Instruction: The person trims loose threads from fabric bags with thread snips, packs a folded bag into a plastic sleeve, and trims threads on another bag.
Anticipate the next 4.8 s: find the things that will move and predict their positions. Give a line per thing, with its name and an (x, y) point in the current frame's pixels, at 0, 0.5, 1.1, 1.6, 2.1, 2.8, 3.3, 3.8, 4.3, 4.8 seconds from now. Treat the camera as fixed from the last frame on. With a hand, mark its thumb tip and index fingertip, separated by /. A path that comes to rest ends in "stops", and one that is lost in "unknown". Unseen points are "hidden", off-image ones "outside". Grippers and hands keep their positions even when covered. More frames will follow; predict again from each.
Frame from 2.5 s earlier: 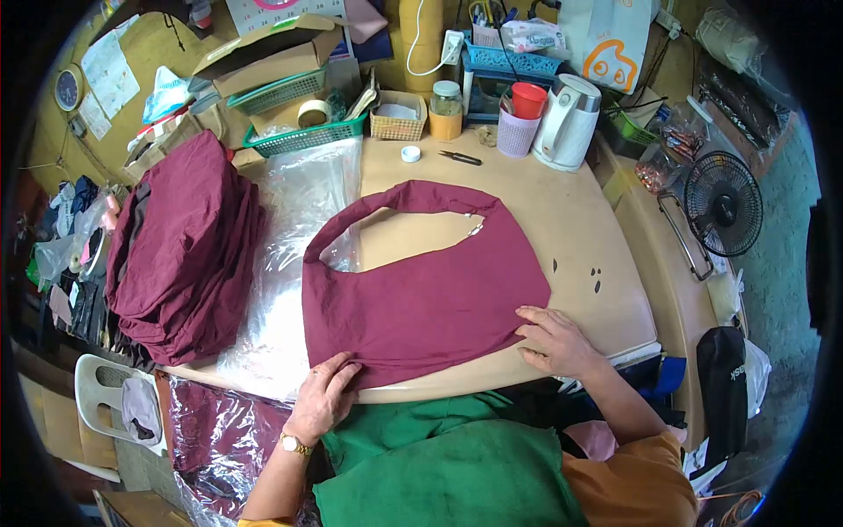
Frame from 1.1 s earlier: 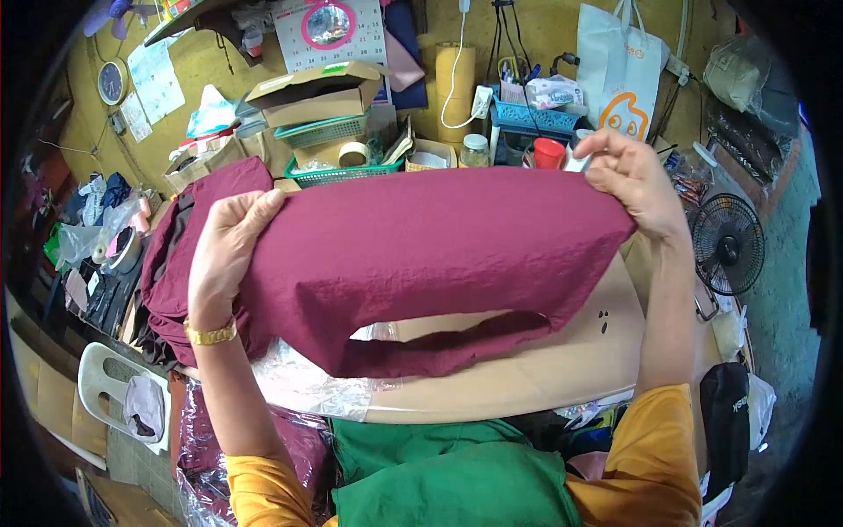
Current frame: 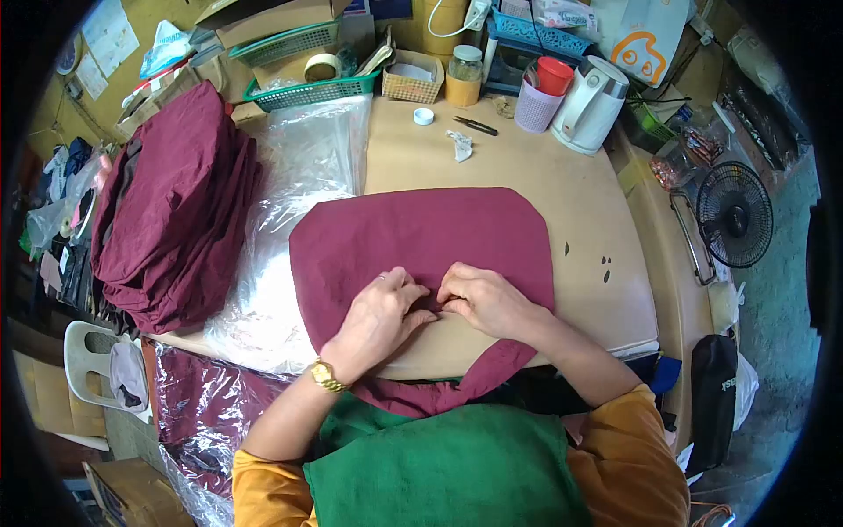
maroon fabric shoulder bag: (421, 250) (419, 249) (416, 247) (421, 248) (423, 246) (422, 246) (426, 245) (422, 249) (433, 253) (417, 108)
black thread snips: (476, 125) (476, 125) (476, 125) (473, 124) (487, 130) (451, 305) (450, 310) (504, 236) (530, 171) (530, 171)
left hand: (426, 312)/(423, 296) (421, 316)/(416, 307) (419, 309)/(415, 303) (443, 310)/(440, 306) (432, 295)/(428, 295) (430, 292)/(424, 295) (433, 298)/(425, 298) (351, 265)/(353, 275) (316, 219)/(313, 234) (190, 124)/(173, 81)
right hand: (447, 307)/(445, 298) (440, 302)/(443, 301) (442, 290)/(442, 290) (485, 139)/(480, 133) (501, 138)/(503, 137) (451, 316)/(473, 310) (450, 322)/(470, 317) (504, 248)/(519, 253) (508, 206)/(515, 196) (603, 117)/(612, 36)

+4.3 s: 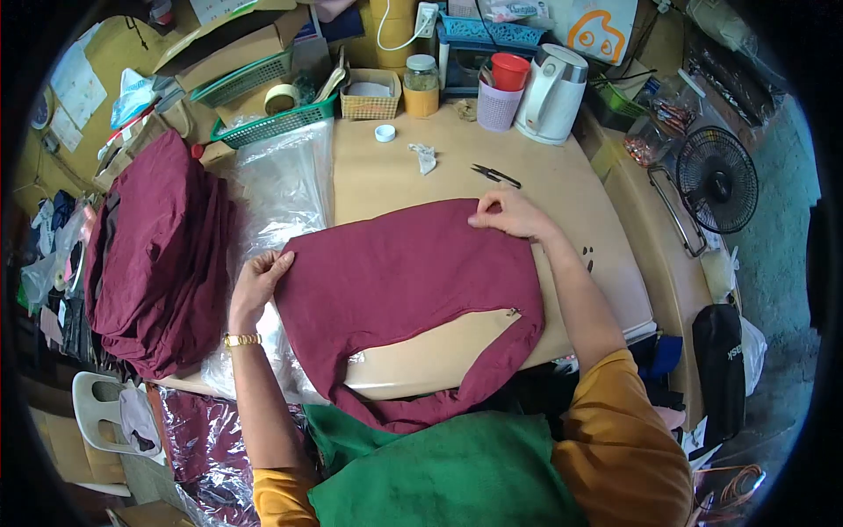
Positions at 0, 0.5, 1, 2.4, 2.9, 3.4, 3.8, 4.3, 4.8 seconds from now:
maroon fabric shoulder bag: (408, 270) (348, 139) (401, 282) (413, 289) (404, 301) (419, 316) (418, 313) (429, 271) (443, 264)
clear plastic sleeve: hidden hidden hidden hidden hidden hidden hidden (270, 287) (243, 313)
left hand: (289, 253)/(289, 266) (148, 189)/(127, 150) (297, 340)/(305, 307) (412, 351)/(377, 310) (514, 275)/(508, 239) (325, 246)/(307, 214) (310, 251)/(282, 216) (275, 366)/(259, 340) (266, 332)/(257, 308)
right hand: (478, 211)/(484, 200) (548, 109)/(547, 20) (533, 266)/(527, 248) (288, 289)/(274, 252) (458, 319)/(467, 268) (475, 217)/(487, 188) (475, 210)/(476, 188) (448, 288)/(441, 240) (242, 311)/(237, 307)

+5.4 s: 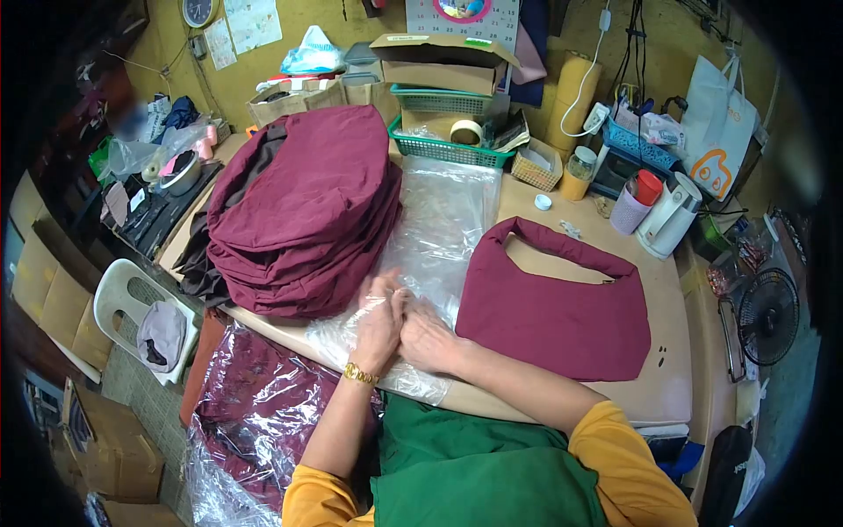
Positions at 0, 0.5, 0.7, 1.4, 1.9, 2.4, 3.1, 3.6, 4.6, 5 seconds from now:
clear plastic sleeve: (415, 283) (414, 287) (409, 302) (396, 328) (225, 437) (402, 386) (413, 364) (454, 420) (530, 388) (530, 381)
left hand: (403, 293)/(394, 280) (381, 330)/(375, 296) (372, 324)/(362, 304) (320, 360)/(331, 344) (134, 376)/(122, 356) (547, 377)/(550, 373) (559, 367)/(566, 327) (554, 370)/(554, 327) (481, 330)/(464, 331) (464, 315)/(450, 304)
right hand: (403, 346)/(401, 310) (390, 317)/(388, 271) (381, 351)/(373, 309) (376, 341)/(378, 331) (370, 384)/(355, 361) (541, 328)/(519, 343) (581, 334)/(572, 340) (528, 359)/(531, 348) (601, 347)/(613, 343) (610, 337)/(620, 336)

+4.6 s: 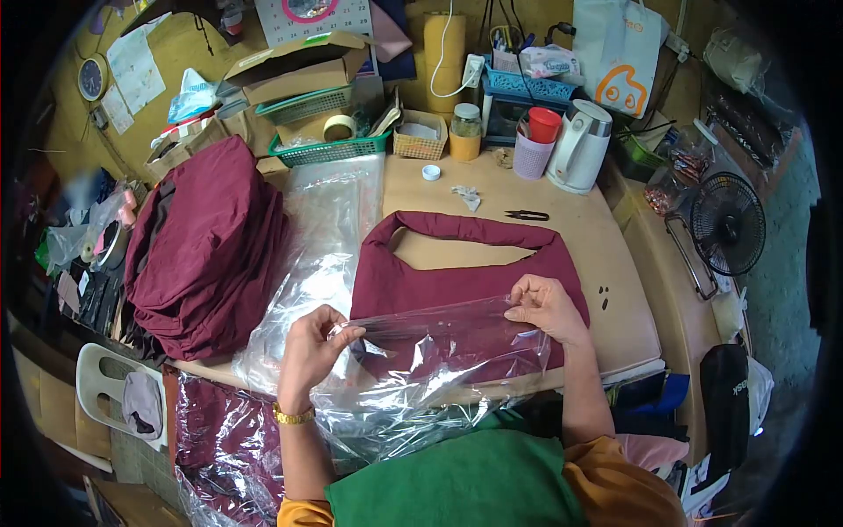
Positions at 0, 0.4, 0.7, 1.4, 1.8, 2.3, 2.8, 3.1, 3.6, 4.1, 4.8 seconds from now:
clear plastic sleeve: (428, 375) (435, 366) (436, 359) (428, 371) (435, 375) (419, 362) (434, 359) (430, 362) (461, 356) (408, 358) (282, 232)
left hand: (359, 328)/(345, 332) (343, 317)/(329, 309) (337, 306)/(328, 292) (298, 323)/(320, 346) (355, 365)/(364, 362) (293, 330)/(314, 328) (300, 329)/(316, 319) (308, 320)/(318, 331) (357, 389)/(366, 383) (269, 310)/(285, 311) (239, 314)/(237, 294)
right hand: (505, 314)/(520, 306) (525, 297)/(536, 292) (544, 275)/(548, 275) (563, 258)/(549, 269) (555, 283)/(550, 303) (534, 345)/(531, 340) (570, 360)/(547, 362) (536, 386)/(528, 372) (603, 285)/(577, 294) (555, 314)/(521, 352) (523, 328)/(507, 290)

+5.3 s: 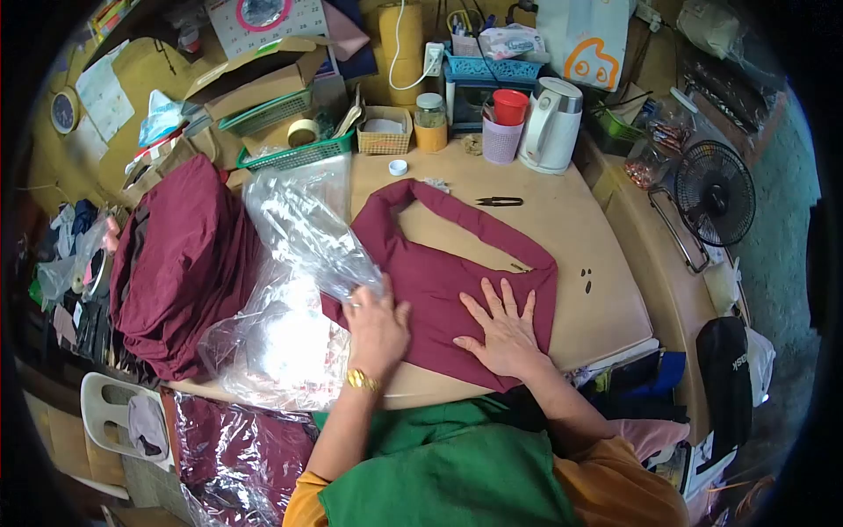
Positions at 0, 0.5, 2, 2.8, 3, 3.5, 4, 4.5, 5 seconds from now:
maroon fabric shoulder bag: (441, 310) (452, 308) (491, 290) (378, 271) (395, 255) (480, 265) (431, 299) (422, 300) (414, 312)
clear plastic sleeve: (314, 235) (302, 246) (340, 287) (383, 260) (407, 273) (467, 279) (457, 311) (445, 316) (443, 325)
left hand: (404, 305)/(382, 274) (415, 315)/(368, 283) (330, 340)/(327, 318) (440, 323)/(481, 278) (432, 371)/(444, 348) (435, 361)/(406, 319) (459, 453)/(487, 408) (337, 359)/(348, 346) (360, 357)/(355, 343)
right hand: (458, 344)/(468, 297) (525, 371)/(508, 349) (509, 266)/(509, 248) (396, 263)/(398, 245) (406, 215)/(410, 198) (417, 318)/(410, 309) (399, 285)/(399, 238) (382, 297)/(376, 271) (386, 290)/(382, 244)

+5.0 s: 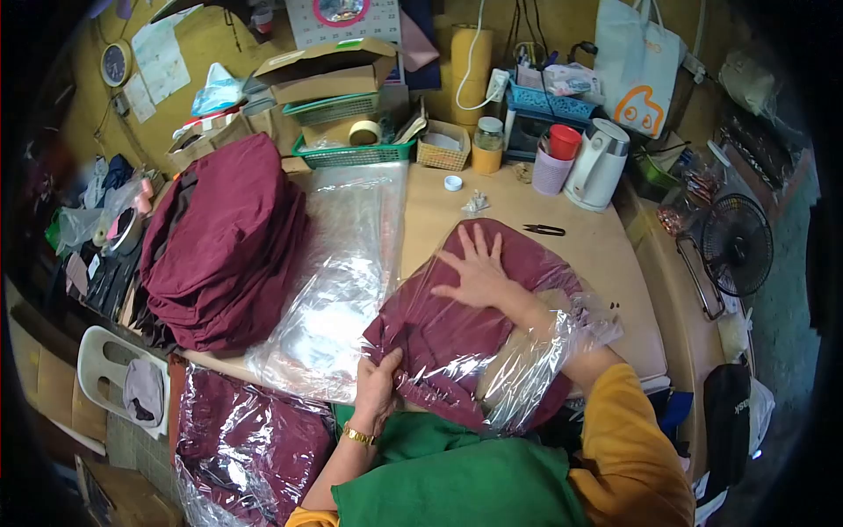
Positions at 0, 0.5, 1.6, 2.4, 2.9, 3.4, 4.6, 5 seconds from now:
maroon fabric shoulder bag: (450, 323) (488, 307) (465, 323) (446, 249) (367, 311) (370, 304) (371, 304) hidden
clear plastic sleeve: (485, 336) (508, 329) (492, 324) (474, 253) (445, 311) (434, 302) (466, 299) (463, 301)
left hand: (403, 355)/(398, 341) (443, 363)/(434, 338) (398, 351)/(402, 345) (340, 222)/(347, 243) (297, 400)/(291, 401) (406, 335)/(379, 298) (408, 338)/(386, 300) unknown
right hand: (433, 296)/(436, 252) (466, 340)/(460, 332) (455, 275)/(457, 240) (593, 182)/(584, 191) (613, 326)/(608, 330) (527, 219)/(538, 202) (622, 281)/(630, 258) (615, 277)/(633, 274)

